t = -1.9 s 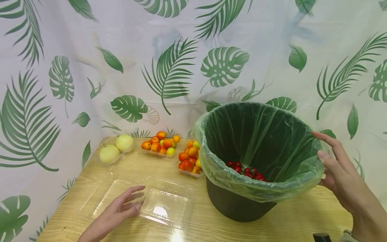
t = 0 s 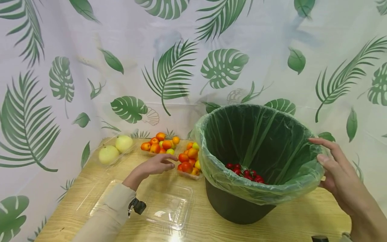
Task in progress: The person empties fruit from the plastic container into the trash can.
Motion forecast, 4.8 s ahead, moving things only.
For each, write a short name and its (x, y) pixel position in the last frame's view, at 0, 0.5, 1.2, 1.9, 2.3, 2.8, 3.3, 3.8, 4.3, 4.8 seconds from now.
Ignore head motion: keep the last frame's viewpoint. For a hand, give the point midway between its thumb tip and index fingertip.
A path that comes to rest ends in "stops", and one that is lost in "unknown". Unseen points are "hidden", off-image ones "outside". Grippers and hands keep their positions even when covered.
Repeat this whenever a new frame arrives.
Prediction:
clear plastic fruit container: (190, 161) (192, 159) (193, 158) (197, 152) (198, 153) (197, 157) (191, 152) (180, 145) (171, 136) (166, 122)
black trash can with green liner: (256, 163) (264, 161) stops
left hand: (184, 160) (186, 161) (188, 152) (187, 151) (193, 155) (193, 154) (185, 146) (173, 143) (161, 134) (152, 119)
right hand: (310, 145) (318, 147) stops

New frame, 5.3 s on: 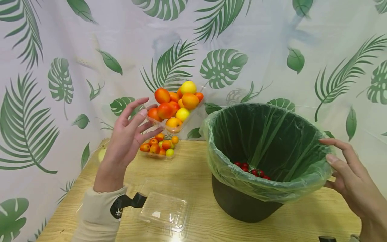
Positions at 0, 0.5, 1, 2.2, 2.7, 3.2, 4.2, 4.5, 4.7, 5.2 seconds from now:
clear plastic fruit container: (175, 109) (201, 104) (222, 105) (237, 112) (236, 111) (239, 109) stops
left hand: (158, 106) (177, 100) (198, 102) (223, 114) (225, 115) (228, 118) (230, 119) (232, 120) (232, 120) (229, 118)

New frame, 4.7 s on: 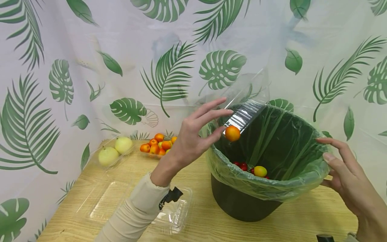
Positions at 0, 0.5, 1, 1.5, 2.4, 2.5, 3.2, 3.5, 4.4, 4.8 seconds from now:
clear plastic fruit container: (240, 106) (238, 108) (202, 97) (179, 117) (192, 155) (194, 158) (198, 166) stops
left hand: (231, 120) (228, 118) (179, 111) (166, 123) (187, 143) (188, 144) (192, 150) (185, 146) (154, 141) (153, 144)

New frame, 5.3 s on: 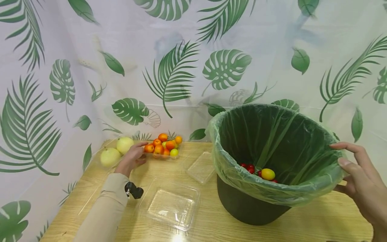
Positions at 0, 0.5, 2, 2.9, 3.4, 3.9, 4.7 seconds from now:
clear plastic fruit container: (163, 147) (163, 145) (163, 129) (164, 123) (171, 117) (188, 111) (215, 110)
left hand: (156, 146) (157, 137) (151, 127) (149, 119) (153, 114) (164, 107) (188, 101)

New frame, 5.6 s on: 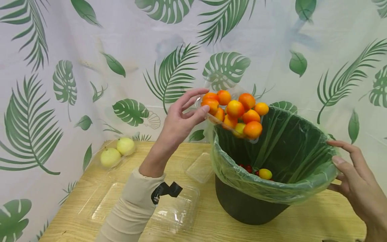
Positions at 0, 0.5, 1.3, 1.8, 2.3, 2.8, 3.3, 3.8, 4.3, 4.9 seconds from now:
clear plastic fruit container: (232, 114) (234, 111) (233, 110) (233, 109) (233, 107) (234, 103) (235, 101) (232, 103) (204, 102) (172, 117)
left hand: (213, 102) (219, 105) (222, 109) (225, 111) (227, 112) (228, 111) (230, 109) (226, 112) (184, 108) (154, 122)

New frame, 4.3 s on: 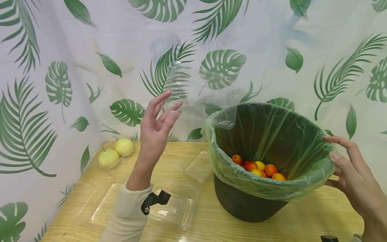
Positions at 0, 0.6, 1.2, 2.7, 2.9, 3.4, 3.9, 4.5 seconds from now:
clear plastic fruit container: (201, 99) (169, 116) (159, 128) (168, 154) stops
left hand: (181, 106) (152, 121) (148, 128) (159, 144) (159, 145) (144, 140) (111, 145) (110, 156)

